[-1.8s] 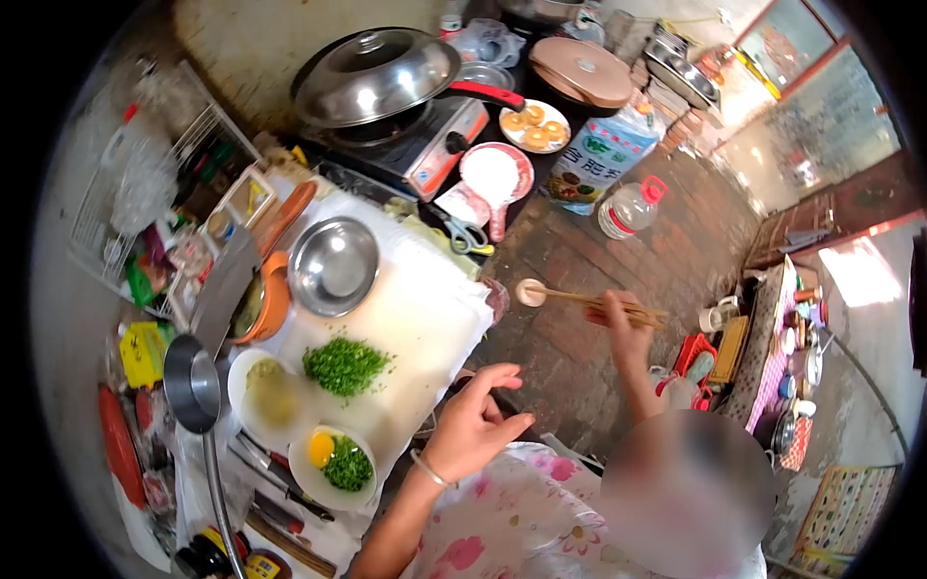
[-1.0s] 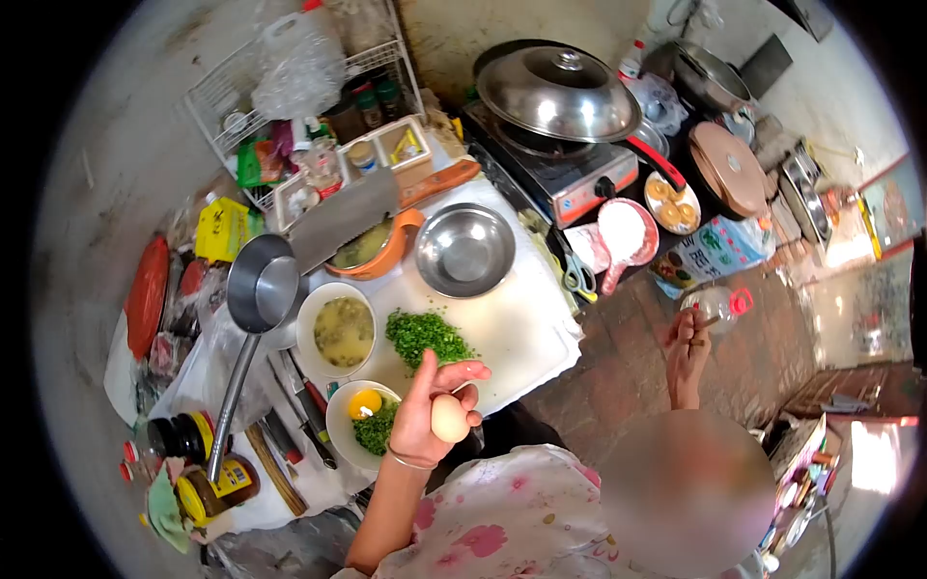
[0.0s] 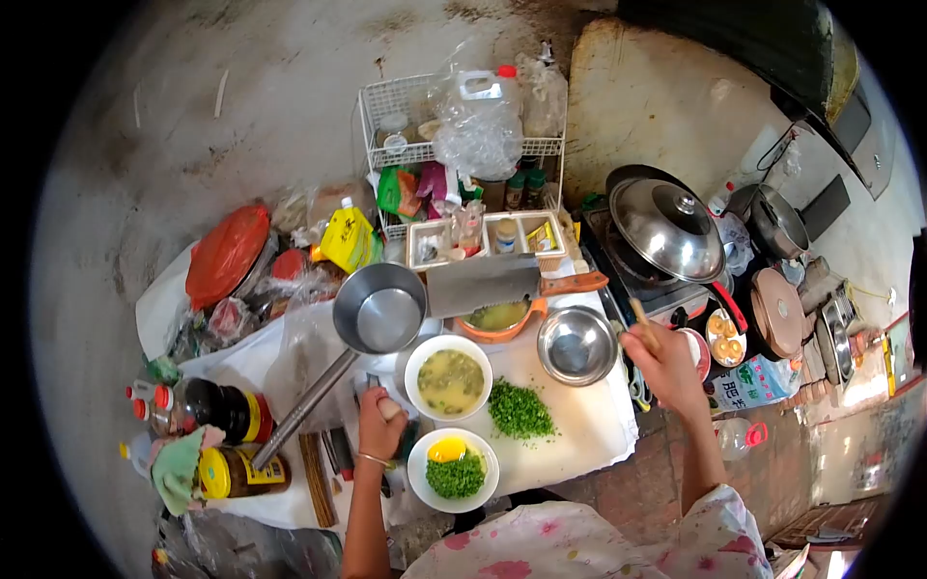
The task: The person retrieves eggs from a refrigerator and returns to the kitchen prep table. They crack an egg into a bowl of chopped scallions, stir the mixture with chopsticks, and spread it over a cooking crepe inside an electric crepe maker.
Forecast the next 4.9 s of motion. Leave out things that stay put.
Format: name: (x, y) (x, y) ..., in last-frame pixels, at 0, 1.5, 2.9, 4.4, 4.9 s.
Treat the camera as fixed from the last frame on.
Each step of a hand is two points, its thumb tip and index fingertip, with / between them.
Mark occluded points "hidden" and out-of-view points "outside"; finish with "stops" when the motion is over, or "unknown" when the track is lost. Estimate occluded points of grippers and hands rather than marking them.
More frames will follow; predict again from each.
wooden chopsticks: (643, 324) hidden (547, 468) (543, 471) (534, 471)
small metal spoon with pale handle: hidden (432, 207) (456, 442) (425, 516) (428, 515)
left hand: (402, 415)/(386, 395) (367, 445)/(350, 430) (497, 456)/(507, 448) (418, 542)/(420, 553) (418, 541)/(416, 553)
right hand: (630, 343)/(635, 342) (453, 232)/(457, 229) (513, 467)/(505, 463) (553, 458)/(549, 466) (545, 455)/(541, 464)

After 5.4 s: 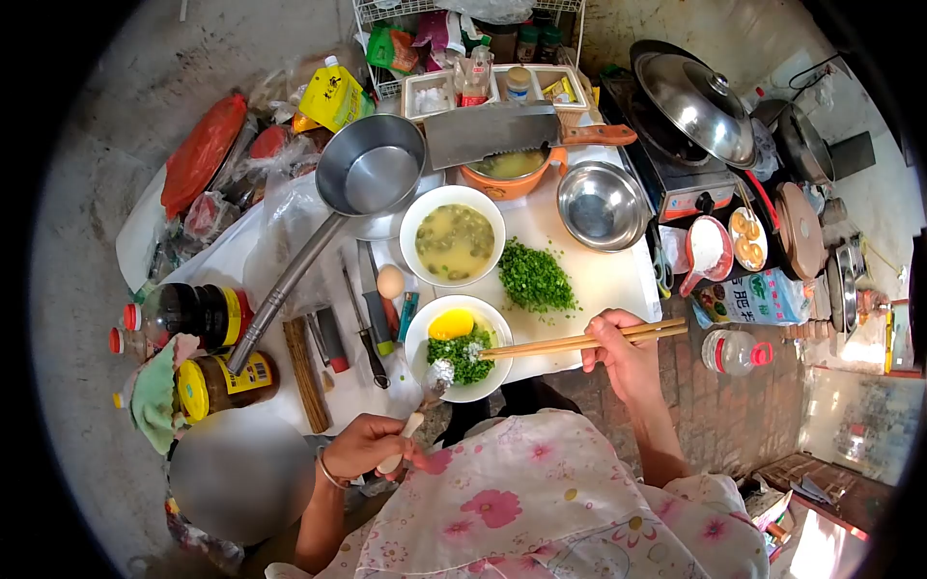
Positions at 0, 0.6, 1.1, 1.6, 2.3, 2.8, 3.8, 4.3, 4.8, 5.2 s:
wooden chopsticks: (582, 340) (550, 366) (570, 361) (540, 378) (547, 325) (501, 358) (530, 358) (548, 309) (537, 302) (528, 291)
small metal spoon with pale handle: (422, 407) (422, 414) (397, 402) (364, 220) (416, 105) (413, 116) stops
clear plastic oil jug in plastic wrap: (482, 9) (482, 9) (482, 9) (482, 9) (482, 9) (482, 9) (482, 9) (482, 9) outside outside
left hand: (409, 443)/(409, 458) (411, 446)/(411, 461) (386, 438)/(388, 452) (348, 262)/(352, 286) (409, 104)/(401, 106) (333, 311)/(352, 308) (395, 173)/(395, 156) outside outside outside
right hand: (596, 321)/(591, 335) (557, 346)/(555, 356) (564, 346)/(562, 354) (518, 376)/(521, 369) (530, 334)/(541, 325) (498, 371)/(496, 357) (509, 369)/(509, 359) (526, 326)/(514, 321) (511, 313)/(502, 320) (511, 313)/(505, 304)

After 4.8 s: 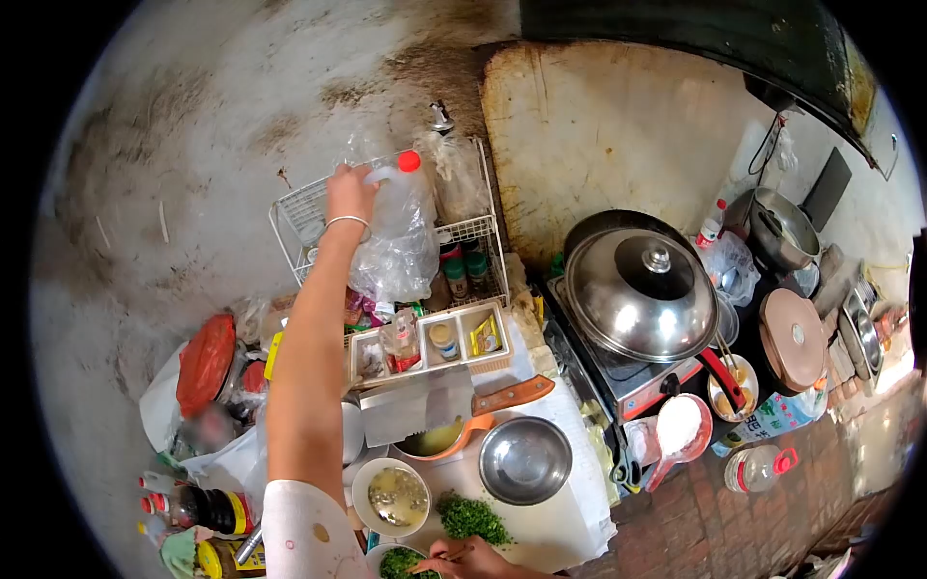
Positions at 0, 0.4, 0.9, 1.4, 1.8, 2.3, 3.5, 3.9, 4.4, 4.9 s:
clear plastic oil jug in plastic wrap: (394, 229) (328, 205) (251, 541) outside outside stops
red jug cap: (408, 161) (315, 104) (219, 522) outside outside outside outside outside outside outside
left hand: (371, 185)/(367, 166) (278, 150)/(267, 141) (190, 511)/(182, 493) outside outside outside outside outside/(344, 578) outside/(343, 578) outside
right hand: (431, 561)/(428, 564) (431, 562)/(431, 552) outside outside outside outside outside outside outside outside

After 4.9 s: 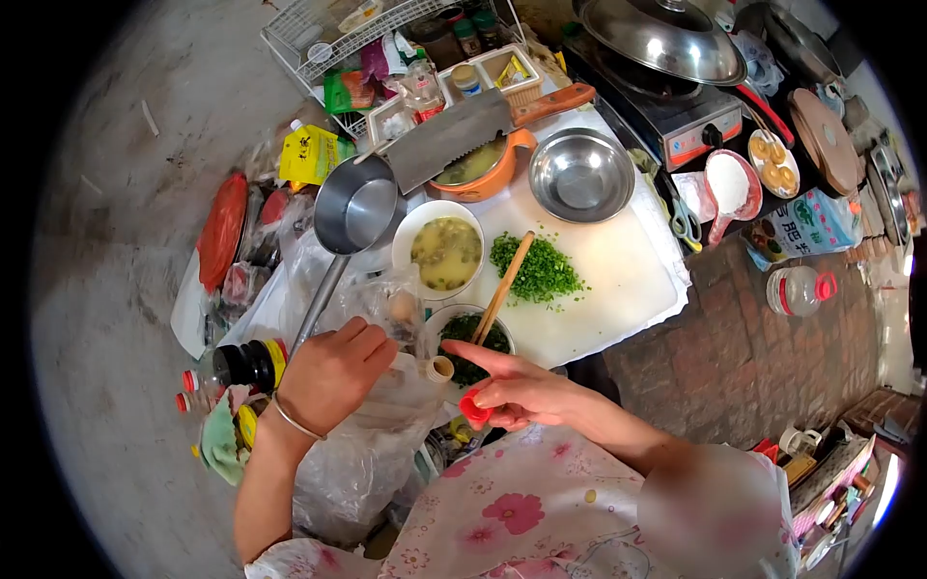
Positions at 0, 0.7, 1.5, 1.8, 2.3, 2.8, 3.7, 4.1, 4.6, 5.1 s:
clear plastic oil jug in plastic wrap: (369, 431) (378, 428) (369, 445) (378, 444) (381, 448) (385, 446) (356, 421) (315, 326) (311, 18) outside
red jug cap: (477, 407) (479, 462) (498, 430) (511, 415) (512, 413) (509, 416) (394, 383) (307, 270) outside outside
left hand: (374, 371)/(382, 354) (352, 384)/(356, 366) (330, 415)/(326, 400) (335, 421)/(328, 408) (333, 427)/(328, 415) (332, 423)/(331, 410) (321, 392)/(323, 377) (252, 285)/(245, 262) outside outside
right hand: (483, 403)/(451, 352) (484, 455)/(442, 398) (500, 437)/(480, 364) (514, 426)/(493, 356) (520, 423)/(494, 368) (525, 419)/(483, 372) (413, 399)/(366, 326) (329, 256)/(305, 235) outside outside

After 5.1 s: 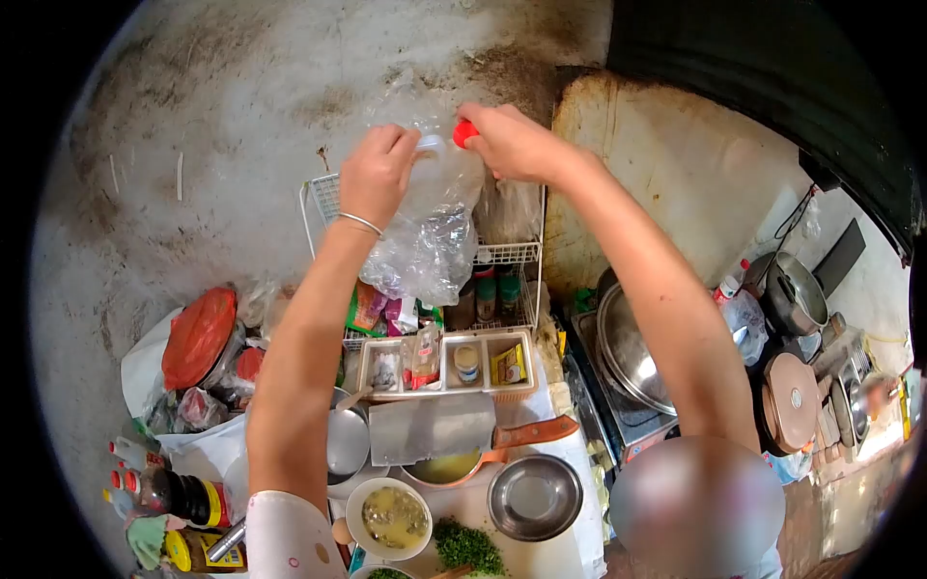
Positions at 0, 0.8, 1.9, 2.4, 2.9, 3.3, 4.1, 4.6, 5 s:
wooden chopsticks: (452, 572) (452, 572) (452, 572) (452, 572) (452, 572) outside outside outside outside
clear plastic oil jug in plastic wrap: (424, 217) (422, 241) stops
red jug cap: (465, 133) (453, 159) stops
white bowl of scallions and egg: (385, 572) (385, 572) (385, 572) (385, 572) (385, 572) (385, 572) outside outside outside
left hand: (416, 153)/(416, 138) (400, 186)/(388, 146) (234, 566)/(262, 551) outside outside outside outside outside outside
right hand: (463, 144)/(469, 131) (451, 141)/(469, 157) unknown

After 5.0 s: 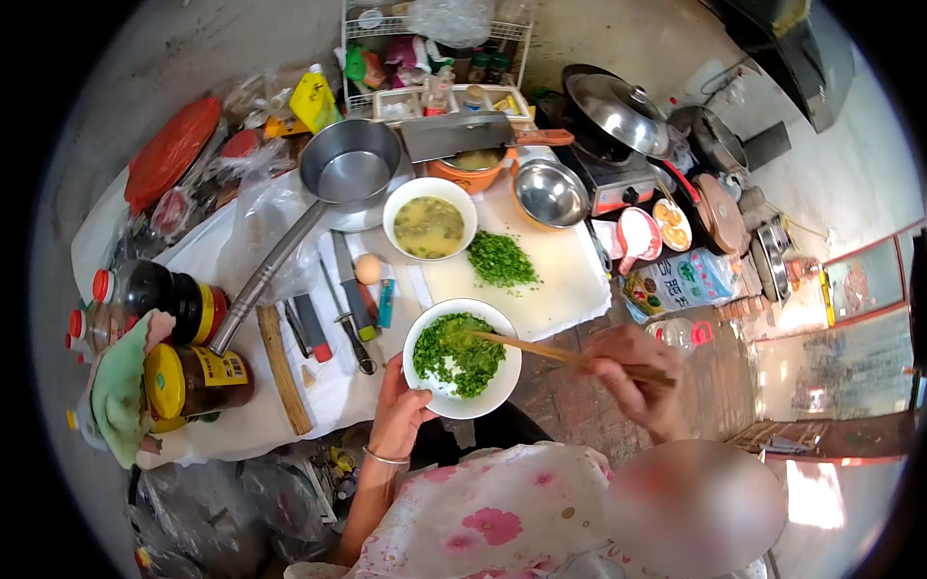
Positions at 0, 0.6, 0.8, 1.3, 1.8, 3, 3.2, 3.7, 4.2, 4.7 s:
wooden chopsticks: (571, 358) (746, 362) (767, 365) (789, 354) (776, 285) (739, 207) (741, 207) (759, 209) (788, 209) (784, 205)
white bowl of scallions and egg: (462, 359) (640, 374) (689, 368) (734, 347) (738, 273) (744, 213) (745, 210) (749, 199) (744, 203) (743, 211)
pink crepe maker lid: (720, 213) (720, 213) (720, 213) (720, 213) (720, 213) (767, 209) (763, 213) (781, 211) stops
left hand: (429, 395)/(418, 350) (601, 395)/(588, 357) (656, 384)/(646, 358) (713, 351)/(709, 334) (723, 276)/(716, 265) (742, 226)/(723, 217) (744, 220)/(725, 213) (747, 202)/(732, 196) (736, 203)/(729, 195) (733, 212)/(726, 203)
right hand: (573, 375)/(576, 366) (715, 370)/(715, 364) (745, 375)/(745, 372) (773, 360)/(772, 359) (767, 295)/(763, 290) (807, 206)/(805, 209) (805, 214)/(803, 220) (795, 232)/(793, 229) (776, 216)/(775, 215) (773, 212)/(771, 212)

